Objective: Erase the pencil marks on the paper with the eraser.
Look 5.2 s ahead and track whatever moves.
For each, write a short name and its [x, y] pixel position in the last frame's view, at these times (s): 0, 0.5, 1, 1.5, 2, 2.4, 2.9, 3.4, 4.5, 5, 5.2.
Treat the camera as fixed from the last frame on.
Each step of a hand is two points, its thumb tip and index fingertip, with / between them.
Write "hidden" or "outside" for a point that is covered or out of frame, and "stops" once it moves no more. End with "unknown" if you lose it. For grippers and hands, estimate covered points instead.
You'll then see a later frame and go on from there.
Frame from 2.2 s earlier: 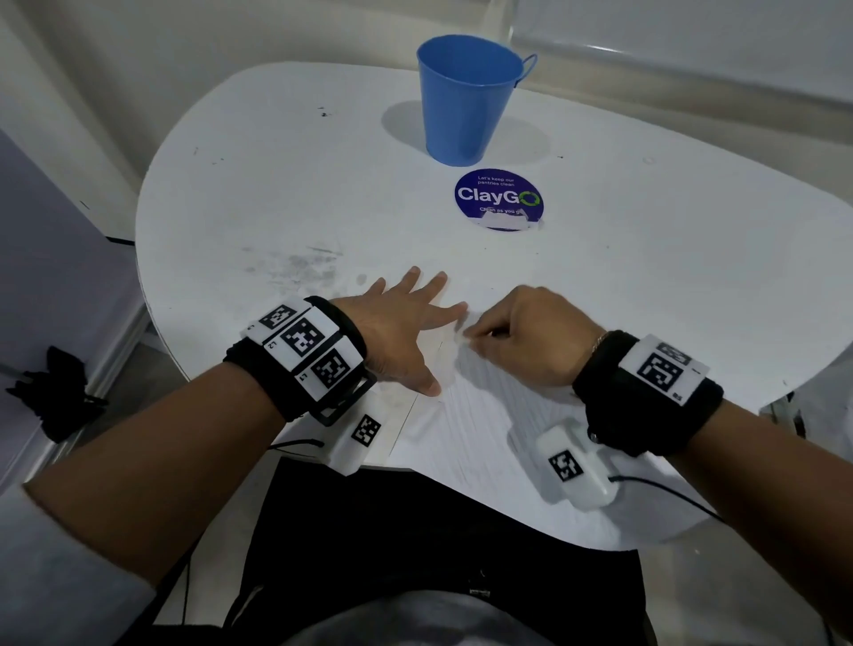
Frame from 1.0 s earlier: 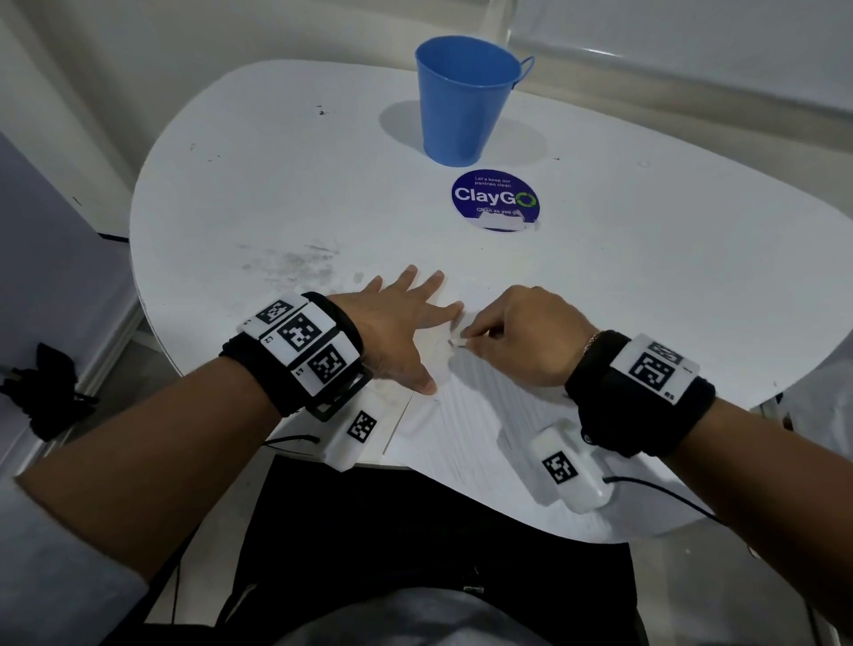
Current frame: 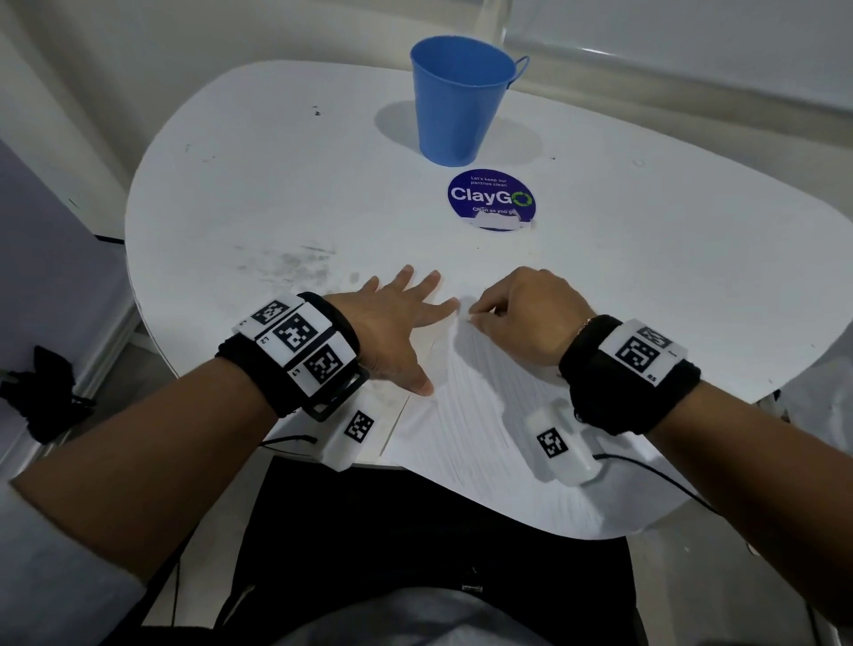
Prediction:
small white eraser: [471, 316] [454, 321] [475, 350] [490, 319] [460, 337] [475, 316] [461, 334] [455, 342] [461, 342] [469, 332] [470, 334]
white paper sheet with pencil marks: [545, 408] [544, 408] [558, 414] [568, 391] [566, 389] [568, 386] [570, 384] [569, 384] [571, 381] [576, 375] [579, 375]
left hand: [432, 384]/[458, 291] [431, 386]/[457, 294] [427, 382]/[457, 294] [424, 372]/[457, 298] [413, 382]/[456, 298] [416, 381]/[457, 297] [417, 381]/[456, 295] [416, 381]/[456, 296] [423, 375]/[457, 294] [418, 386]/[459, 298] [418, 391]/[459, 300]
right hand: [475, 310]/[465, 322] [459, 314]/[448, 319] [487, 347]/[478, 352] [499, 316]/[492, 324] [467, 332]/[455, 332] [483, 312]/[470, 320] [471, 325]/[460, 332] [464, 334]/[453, 340] [468, 332]/[456, 336] [477, 325]/[467, 333] [478, 328]/[469, 336]

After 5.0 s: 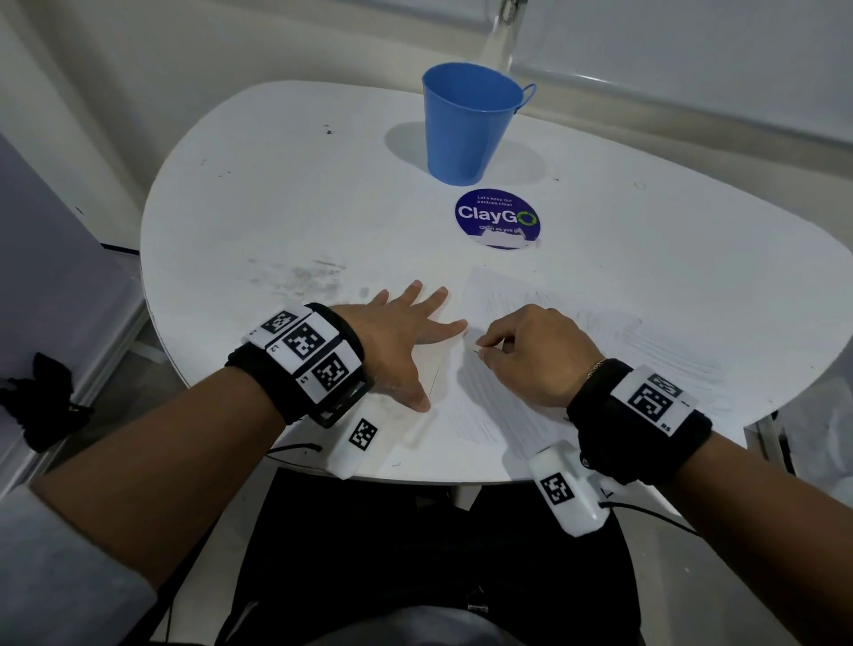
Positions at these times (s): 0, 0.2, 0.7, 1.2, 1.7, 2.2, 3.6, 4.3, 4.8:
small white eraser: [477, 348] [478, 350] [453, 374] [487, 358] [456, 376] [478, 343] [473, 332] [458, 364] [462, 382]
right hand: [485, 341]/[475, 348] [486, 344]/[476, 352] [459, 368]/[457, 377] [491, 356]/[485, 360] [464, 370]/[450, 369] [485, 340]/[472, 341] [474, 329]/[467, 336] [466, 358]/[452, 360] [468, 376]/[458, 379]

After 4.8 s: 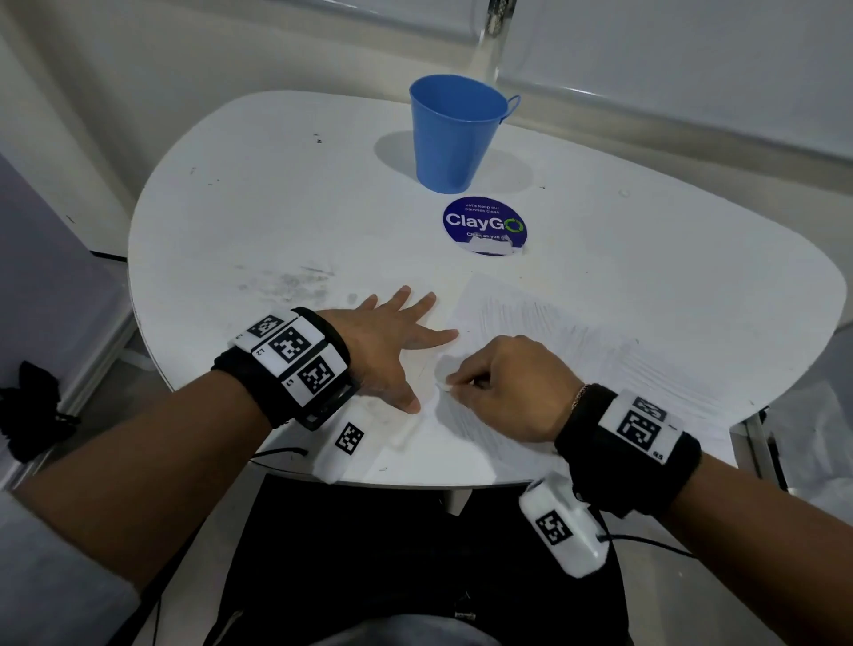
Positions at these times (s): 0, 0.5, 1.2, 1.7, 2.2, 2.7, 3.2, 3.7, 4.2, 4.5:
small white eraser: [448, 386] [461, 366] [441, 376] [449, 370] [434, 402] [433, 404] [441, 389] [453, 375] stops
right hand: [454, 380]/[445, 383] [465, 361]/[456, 370] [447, 366]/[439, 375] [454, 363]/[448, 371] [444, 394]/[433, 402] [439, 398]/[430, 404] [449, 383]/[441, 389] [459, 373]/[448, 377] stops

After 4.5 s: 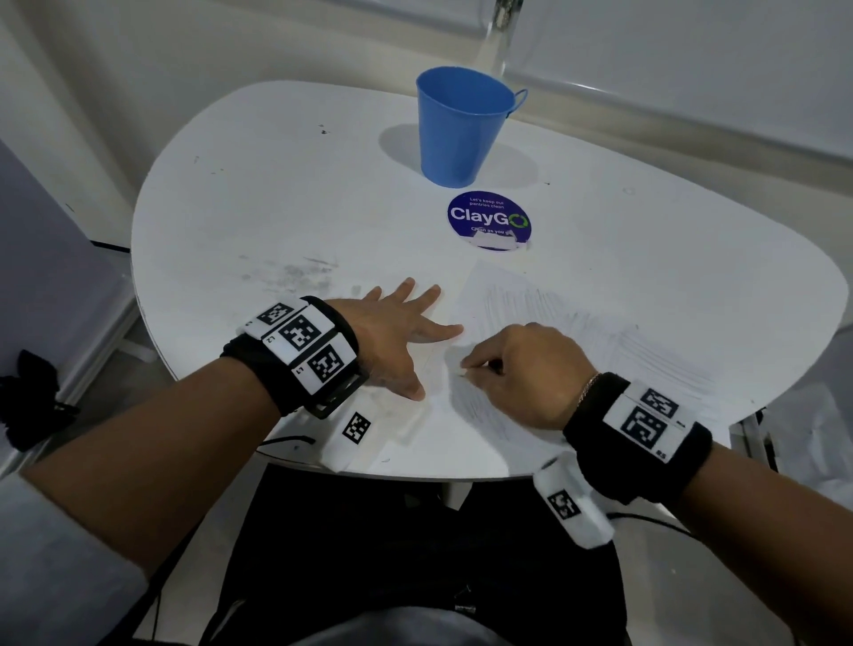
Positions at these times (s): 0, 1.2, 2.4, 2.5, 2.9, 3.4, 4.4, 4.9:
small white eraser: [462, 370] [452, 407] [445, 389] [451, 404] [451, 413] [454, 359] [453, 401] [460, 376]
white paper sheet with pencil marks: [574, 390] [574, 391] [574, 391] [575, 391] [575, 392] [575, 392] [571, 411] [570, 412]
right hand: [468, 368]/[457, 372] [461, 398]/[447, 402] [455, 382]/[445, 388] [458, 397]/[449, 401] [459, 400]/[448, 405] [466, 360]/[451, 350] [464, 395]/[446, 392] [471, 372]/[453, 373]

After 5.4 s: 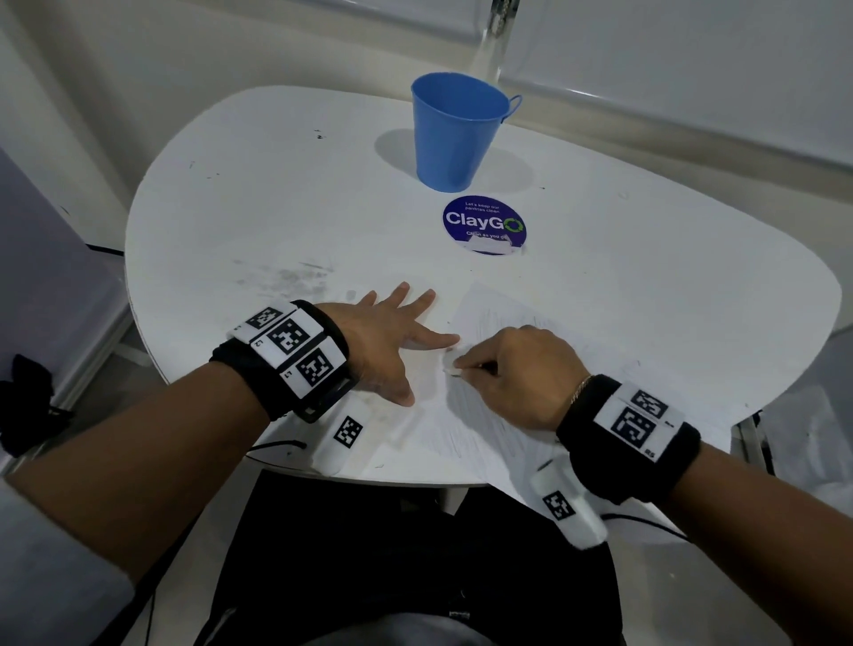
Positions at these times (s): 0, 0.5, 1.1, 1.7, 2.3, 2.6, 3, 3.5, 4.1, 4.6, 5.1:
small white eraser: [453, 370] [461, 375] [466, 376] [475, 361] [461, 373] [456, 372] [438, 386] [445, 387] [446, 398] [464, 362] [459, 367]
white paper sheet with pencil marks: [564, 418] [562, 419] [562, 419] [556, 422] [546, 428] [541, 431] stops
right hand: [468, 365]/[450, 369] [473, 366]/[455, 366] [476, 370]/[459, 370] [483, 361]/[468, 350] [470, 371]/[455, 367] [462, 372]/[446, 368] [450, 378]/[432, 378] [456, 382]/[441, 390] [456, 390]/[439, 393] [475, 358]/[460, 359] [469, 359]/[454, 363]

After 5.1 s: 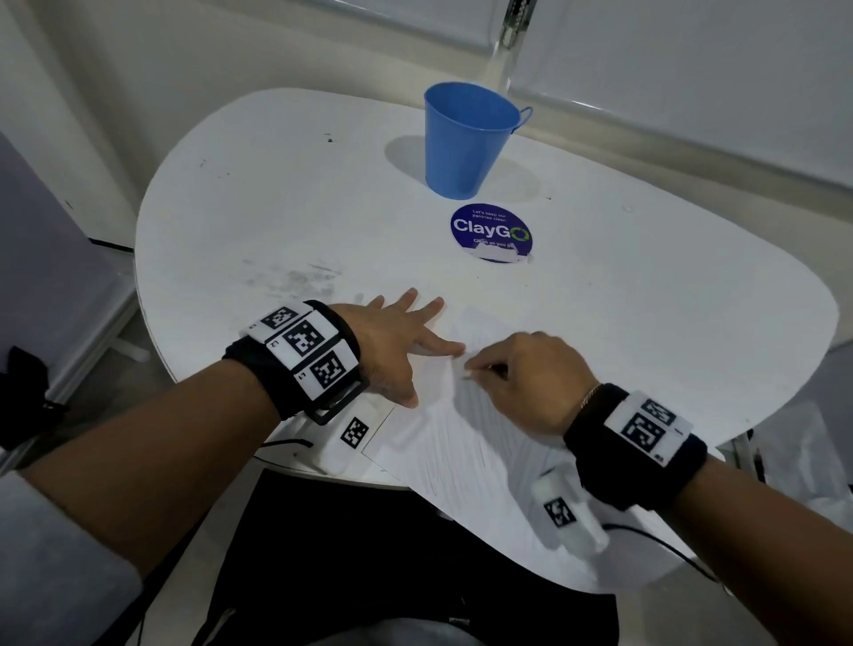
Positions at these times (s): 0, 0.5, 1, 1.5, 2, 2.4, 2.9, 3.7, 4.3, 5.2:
small white eraser: [467, 373] [444, 395] [456, 382] [474, 365] [466, 365] [469, 354] [464, 351] [457, 379] [458, 370] [481, 344]
white paper sheet with pencil marks: [544, 445] [543, 447] [542, 448] [536, 451] [527, 459] [524, 469] stops
left hand: [411, 394]/[466, 337] [413, 395]/[465, 336] [414, 395]/[467, 338] [427, 385]/[466, 328] [419, 389]/[463, 328] stops
right hand: [476, 366]/[460, 369] [453, 389]/[438, 393] [469, 377]/[458, 385] [483, 359]/[472, 363] [473, 357]/[462, 361] [479, 350]/[468, 356] [475, 345]/[459, 348] [469, 371]/[457, 375] [468, 360]/[456, 366] [484, 339]/[476, 347]

